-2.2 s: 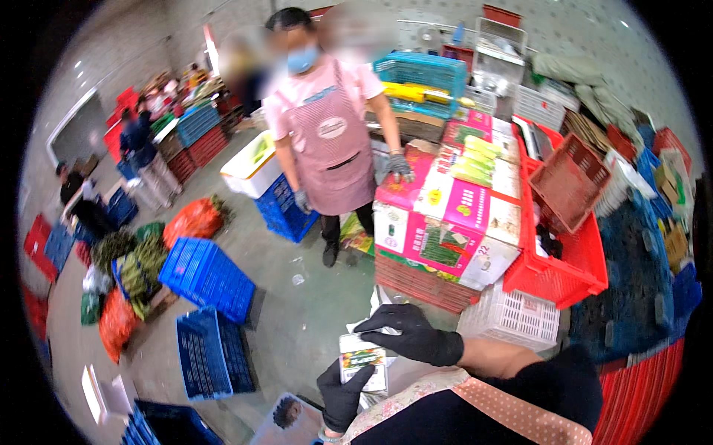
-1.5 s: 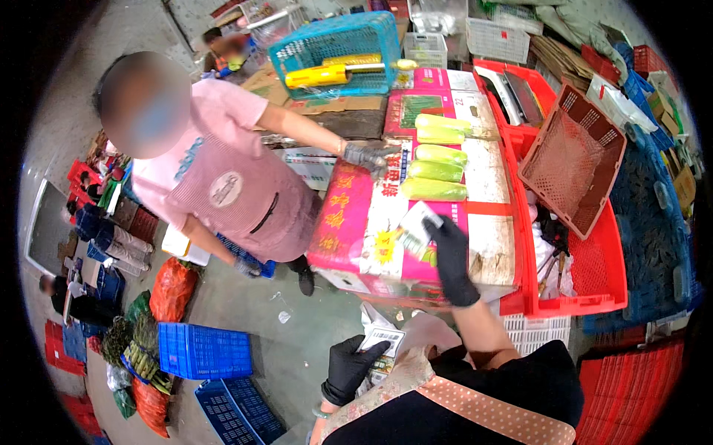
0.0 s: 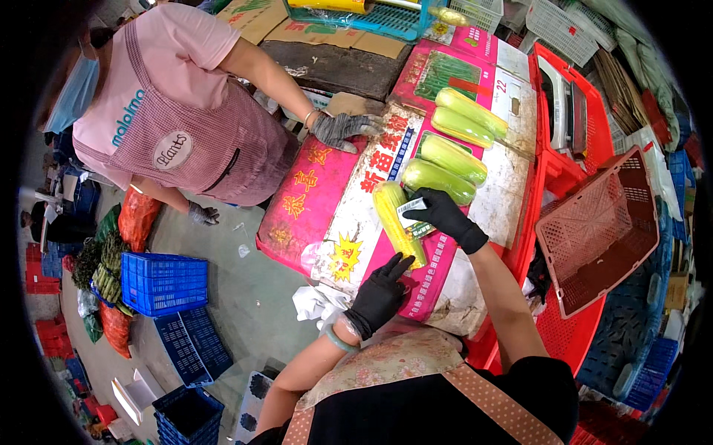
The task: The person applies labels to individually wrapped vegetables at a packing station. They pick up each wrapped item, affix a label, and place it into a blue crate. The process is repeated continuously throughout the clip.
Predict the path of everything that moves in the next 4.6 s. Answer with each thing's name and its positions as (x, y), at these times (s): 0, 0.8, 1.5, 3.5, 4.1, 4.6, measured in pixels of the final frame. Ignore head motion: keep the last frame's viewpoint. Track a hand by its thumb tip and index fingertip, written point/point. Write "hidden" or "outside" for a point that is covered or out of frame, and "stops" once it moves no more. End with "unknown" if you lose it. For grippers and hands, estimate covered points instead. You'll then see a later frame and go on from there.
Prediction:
stack of printed labels: hidden hidden outside (334, 435) (427, 297) (438, 262)
wrapped yellow-green corn: (398, 224) (389, 203) outside hidden hidden hidden
wrapped green corn: (438, 181) (438, 181) (438, 181) (438, 181) (438, 181) (420, 194)
white and green barcode label: (417, 218) (401, 203) hidden hidden hidden hidden
white and green barcode label: hidden hidden hidden hidden (469, 170) (448, 200)
left hand: (406, 291)/(412, 270) (408, 285)/(411, 260) outside (331, 427)/(317, 414) (424, 306)/(424, 285) (429, 260)/(426, 256)
right hand: (406, 216)/(410, 207) (388, 223)/(407, 190) outside/(213, 442) (338, 424)/(338, 416) (470, 166)/(466, 167) (446, 187)/(442, 185)

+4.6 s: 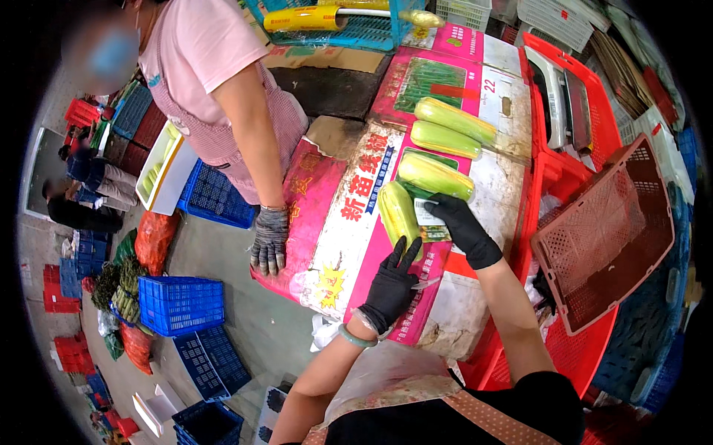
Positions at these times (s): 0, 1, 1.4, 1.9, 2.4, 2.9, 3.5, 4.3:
stack of printed labels: (424, 285) (425, 282) (351, 377) outside outside outside outside (376, 376)
wrapped green corn: (399, 217) (400, 222) (405, 213) (242, 339) outside outside hidden hidden
white and green barcode label: (431, 220) (409, 214) (391, 201) outside outside hidden hidden hidden
left hand: (415, 283)/(412, 279) (413, 290)/(418, 278) (403, 309)/(396, 277) outside/(265, 444) outside outside outside (369, 356)/(356, 346)
right hand: (427, 207)/(424, 204) (410, 205)/(412, 190) (379, 216)/(393, 193) (225, 393)/(208, 368) outside outside outside (361, 349)/(352, 325)

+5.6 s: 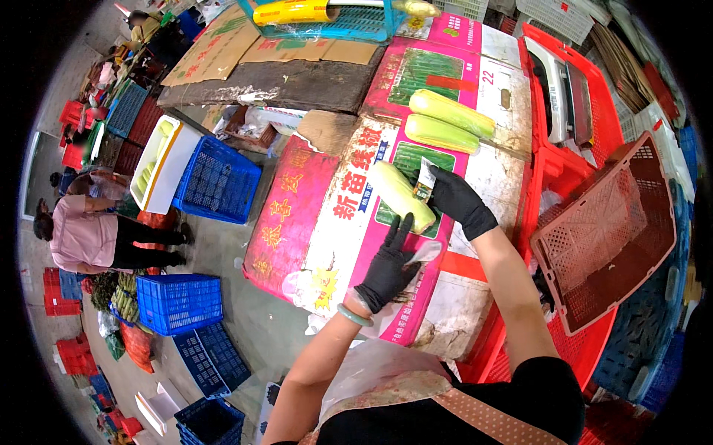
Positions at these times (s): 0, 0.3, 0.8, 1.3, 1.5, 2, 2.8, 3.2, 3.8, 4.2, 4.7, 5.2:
stack of printed labels: (426, 254) (442, 237) (444, 234) (450, 238) (436, 251) (391, 292) outside outside outside outside (364, 359) (390, 324)
wrapped pale green corn: (401, 196) (404, 188) (406, 186) (406, 187) (410, 188) (408, 187) outside outside outside hidden hidden hidden
white and green barcode label: (424, 179) (429, 166) (417, 174) (415, 177) (417, 178) (410, 177) outside outside hidden hidden hidden hidden
left hand: (419, 264)/(423, 240) (431, 248)/(445, 225) (433, 242)/(447, 219) (435, 246)/(448, 221) (437, 252)/(447, 231) (391, 305)/(378, 273) outside outside outside outside (359, 348)/(362, 347) (389, 299)/(386, 301)
right hand: (432, 167)/(418, 163) (427, 163)/(419, 155) (411, 180)/(410, 170) (410, 184)/(409, 167) (408, 177)/(407, 153) (402, 168)/(399, 152) outside outside outside outside (370, 345)/(375, 339) (393, 310)/(400, 298)

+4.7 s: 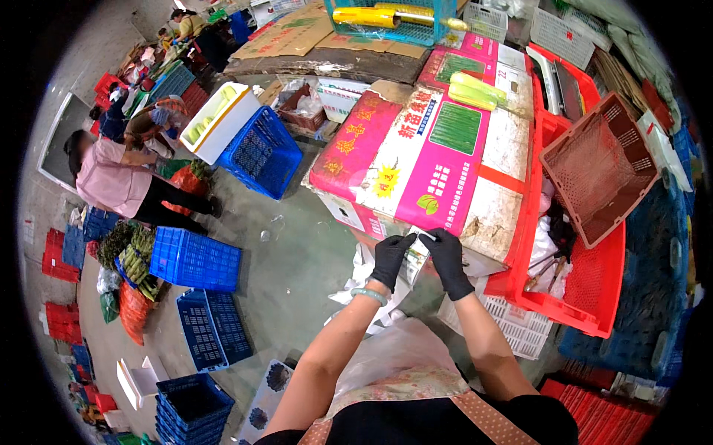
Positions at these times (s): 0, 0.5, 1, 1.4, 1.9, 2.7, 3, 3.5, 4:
stack of printed labels: (414, 256) (431, 247) hidden hidden hidden hidden hidden hidden hidden
left hand: (413, 238)/(413, 243) (431, 224)/(425, 235) (241, 284)/(247, 280) (192, 267)/(195, 259) (169, 199)/(173, 197) (164, 177)/(169, 176) (165, 188)/(168, 187) (174, 193)/(176, 191) (198, 170)/(200, 173)
right hand: (422, 237)/(425, 236) (437, 224)/(443, 214) (349, 180)/(361, 164) (226, 198)/(233, 188) (181, 167)/(185, 163) (185, 152)/(187, 151) (176, 142)/(178, 144) (172, 158)/(175, 158) (188, 167)/(194, 170)

